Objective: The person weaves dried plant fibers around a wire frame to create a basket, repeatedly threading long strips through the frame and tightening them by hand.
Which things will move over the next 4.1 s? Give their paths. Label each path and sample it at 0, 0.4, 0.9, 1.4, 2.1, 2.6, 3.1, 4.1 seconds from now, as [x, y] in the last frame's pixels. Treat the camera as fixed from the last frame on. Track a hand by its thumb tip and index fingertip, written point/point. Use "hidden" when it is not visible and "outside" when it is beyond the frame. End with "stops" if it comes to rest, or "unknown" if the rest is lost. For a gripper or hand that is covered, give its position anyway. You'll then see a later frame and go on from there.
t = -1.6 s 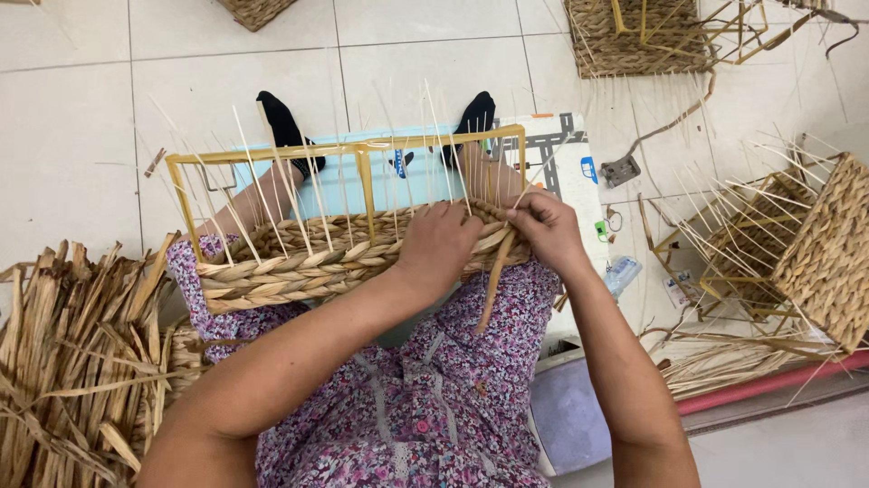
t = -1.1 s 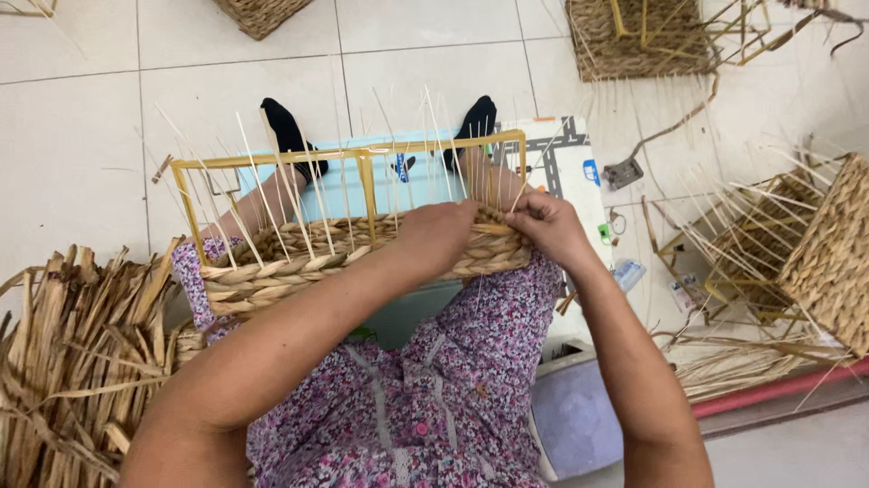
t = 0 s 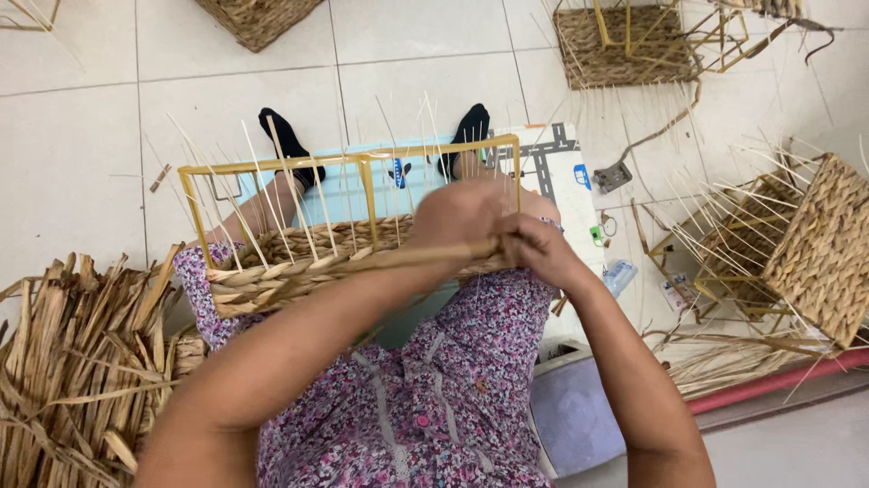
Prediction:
partly woven basket on yellow wire frame: [356, 237] [356, 238] [361, 235] [360, 240] [364, 240] [368, 236] [434, 219] [435, 222]
long dried fiber strip: [401, 255] [380, 270] [409, 336] [465, 235] hidden hidden [416, 312] [417, 318]
short dried fiber strip: hidden [447, 212] hidden hidden [481, 280] [454, 283] hidden hidden
left hand: [510, 217]/[490, 216] [500, 256]/[504, 214] [451, 245]/[455, 236] [438, 232]/[441, 225] [475, 244]/[465, 254] [447, 259]/[434, 247] [103, 317]/[124, 308] [150, 358]/[138, 346]
right hand: [509, 243]/[498, 237] [478, 247]/[489, 234] [492, 220]/[486, 213] [488, 218]/[492, 218] [488, 234]/[484, 228] [471, 225]/[472, 222] [515, 210]/[516, 203] [521, 222]/[521, 223]

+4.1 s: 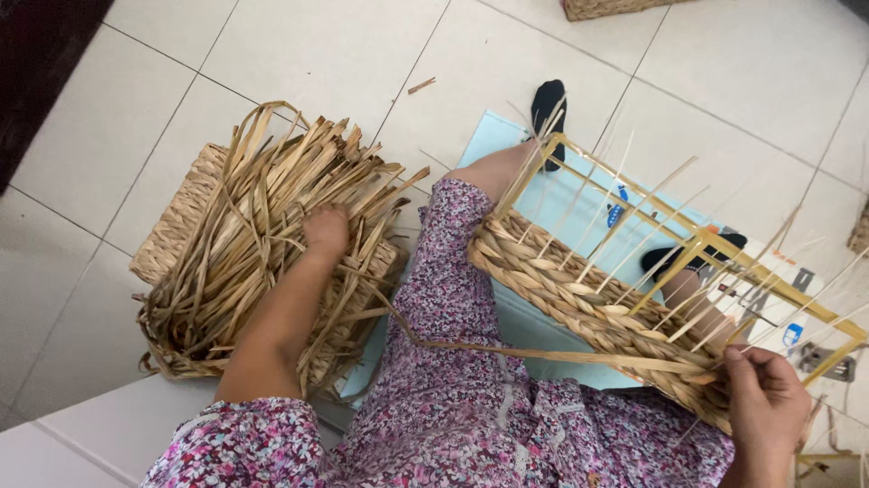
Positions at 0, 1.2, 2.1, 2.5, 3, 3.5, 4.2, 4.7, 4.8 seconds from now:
partly woven basket on yellow wire frame: [638, 291] [597, 278] [583, 272] [583, 276] [574, 279] [595, 285] stops
long dried fiber strip: [557, 355] [508, 268] [516, 271] [531, 282] hidden hidden hidden hidden hidden
long dried fiber strip with curled tip: hidden [670, 332] [431, 227] [455, 249] [417, 262] [518, 194] [497, 312] [493, 310] [449, 249]
left hand: [337, 227]/[335, 212] [650, 322]/[649, 317] [646, 335]/[647, 326] [626, 359]/[660, 349] [602, 315]/[614, 316] [621, 310]/[635, 308] [657, 354]/[666, 342] [594, 353]/[609, 325] [593, 331]/[604, 318]
right hand: [736, 355]/[735, 355] [721, 341]/[722, 327] [678, 327]/[679, 326] [674, 324]/[673, 330] [673, 327]/[675, 330] [647, 334]/[649, 337] [647, 348]/[648, 333] [653, 330]/[652, 335] [655, 328]/[655, 334]

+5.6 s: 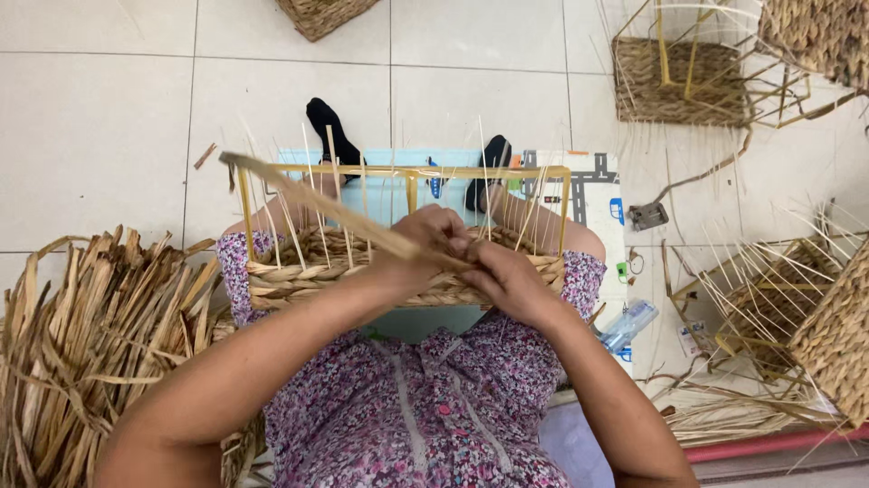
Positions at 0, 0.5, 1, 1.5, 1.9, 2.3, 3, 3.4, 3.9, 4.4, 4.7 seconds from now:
long dried fiber strip: [360, 228] [400, 322] [394, 294] [388, 264] [369, 205] [322, 220] [290, 277] [296, 276] [290, 276] [296, 275] [279, 259]
long dried fiber strip with curled tip: [252, 210] [251, 161] [239, 223] [225, 211] [235, 238] [238, 288] [266, 280] [269, 279] [272, 279] [277, 280] [260, 257]
left hand: [461, 252]/[459, 251] [424, 261]/[437, 242] [410, 275]/[420, 262] [349, 234]/[346, 224] [431, 247]/[435, 254] [430, 264]/[438, 265] [426, 257]/[427, 244] [411, 247]/[408, 238] [415, 269]/[410, 260] [404, 276]/[405, 257] [383, 252]/[382, 241]
right hand: [464, 272]/[472, 263] [458, 268]/[454, 262] [459, 248]/[457, 251] [437, 260]/[443, 255] [446, 261]/[451, 258] [437, 255]/[437, 253] [440, 261]/[443, 260] [437, 267]/[445, 261] [441, 258]/[443, 249] [449, 238]/[450, 241] [447, 237]/[459, 235]

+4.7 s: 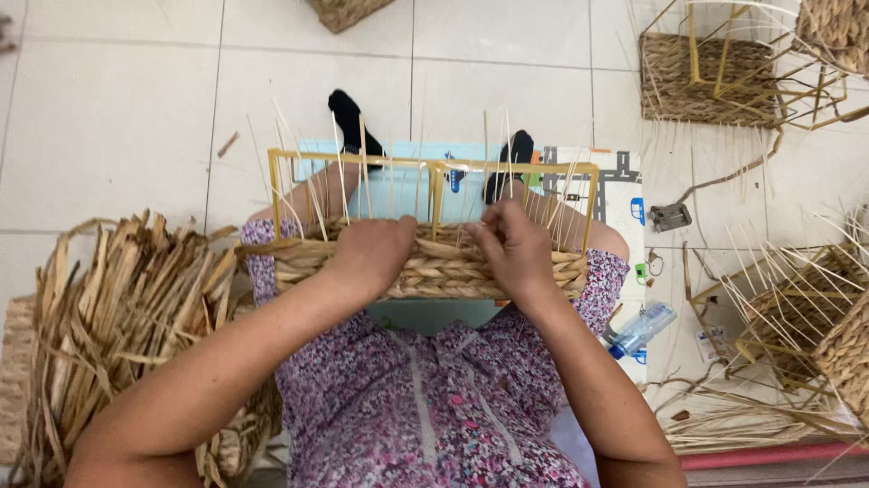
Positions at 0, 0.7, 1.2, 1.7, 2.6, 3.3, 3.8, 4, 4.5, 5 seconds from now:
partly woven basket on yellow wire frame: [430, 235] [438, 234] [437, 232] [435, 235] [442, 226] [444, 231] [444, 229] [451, 224] [441, 227] [443, 228]
long dried fiber strip: [299, 249] [300, 227] [416, 275] [420, 281] [420, 281] [307, 263] [263, 278] [349, 253] [320, 180] [286, 217]
long dried fiber strip with curled tip: [278, 247] [308, 171] [472, 125] [483, 138] [420, 207] [290, 263] [256, 281] [353, 206] [329, 199] [299, 190]
left hand: [399, 246]/[398, 235] [404, 280]/[408, 255] [429, 209]/[432, 186] [407, 248]/[405, 242] [346, 257]/[347, 255] [423, 282]/[415, 259] [374, 247]/[381, 232] [327, 227]/[331, 212] [420, 224]/[426, 214] [371, 236]/[351, 184]
right hand: [464, 233]/[475, 231] [442, 241]/[447, 242] [443, 233]/[443, 229] [447, 229]/[455, 193] [348, 335]/[334, 320] [453, 237]/[450, 232] [421, 255]/[417, 243] [425, 244]/[425, 241] [436, 250]/[440, 246] [425, 247]/[427, 244]

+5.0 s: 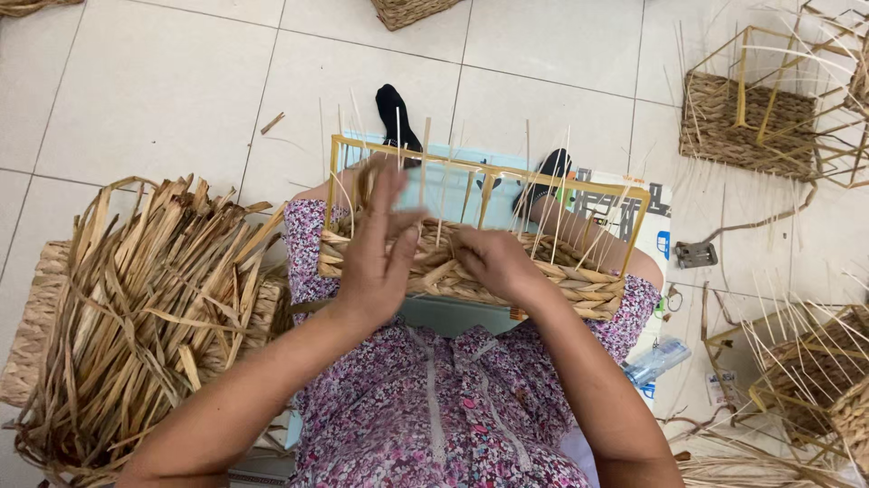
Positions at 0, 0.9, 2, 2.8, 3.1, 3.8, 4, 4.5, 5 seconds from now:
partly woven basket on yellow wire frame: [479, 237] [491, 230] [497, 237] [496, 223] [493, 228] [488, 229] [493, 232] stops
long dried fiber strip: [345, 207] [276, 266] [276, 266] [313, 257] [325, 255] [325, 245] [350, 243] hidden hidden
long dried fiber strip with curled tip: [364, 183] [350, 298] [350, 298] hidden hidden [322, 297] [330, 293] [371, 221] [411, 151]
long pale dried fiber strip: hidden hidden hidden [265, 218] [272, 293] [294, 287] [296, 293] [429, 236] [391, 281]
left hand: [416, 236]/[404, 183] [133, 268]/[139, 264] [167, 238]/[177, 243] [382, 256]/[373, 210] [457, 250]/[454, 240] [450, 256]/[454, 238] [427, 282]/[434, 267] [414, 234]/[404, 225] [452, 219]/[452, 214]
right hand: [457, 254]/[460, 250] [479, 230]/[479, 221] [524, 257]/[519, 252] [500, 225]/[503, 214] [497, 224]/[493, 215] [473, 235]/[474, 232] [473, 233]/[475, 236] [450, 248]/[454, 239] [461, 248]/[463, 245]

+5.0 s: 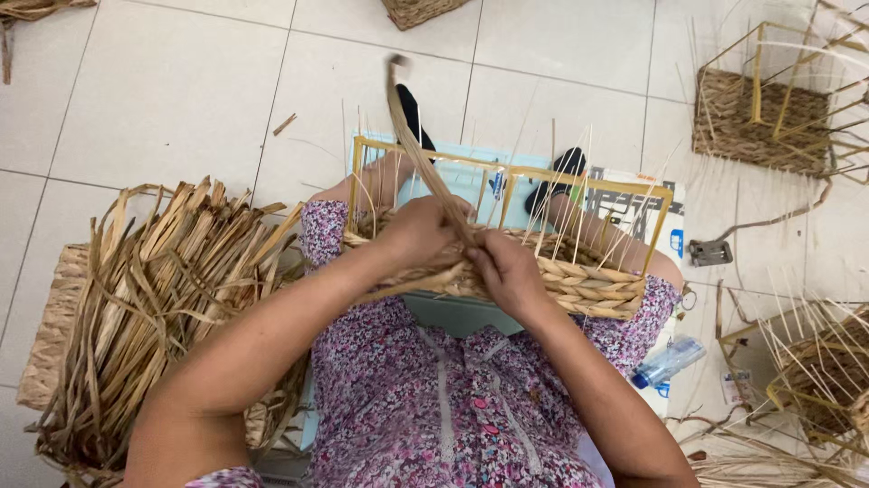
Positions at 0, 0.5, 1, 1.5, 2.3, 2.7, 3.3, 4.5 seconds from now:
long dried fiber strip with curled tip: [418, 156] [334, 190] [325, 205] [398, 245] [335, 161] [326, 211] hidden [296, 205]
long pale dried fiber strip: [401, 286] [408, 285] [232, 284] [210, 199] [281, 197] [388, 316] [396, 255] [356, 306]
left hand: [461, 223]/[461, 218] [431, 242]/[430, 226] [418, 249]/[423, 237] [381, 239]/[371, 208] [431, 285]/[438, 271] [411, 264]/[405, 252] [364, 246]/[366, 230] [383, 247]/[383, 240]
right hand: [471, 252]/[472, 249] [460, 256]/[455, 249] [463, 240]/[462, 233] [437, 258]/[445, 247] [447, 253]/[449, 248] [443, 247]/[441, 240] [414, 256]/[424, 248] [424, 240]/[422, 235]

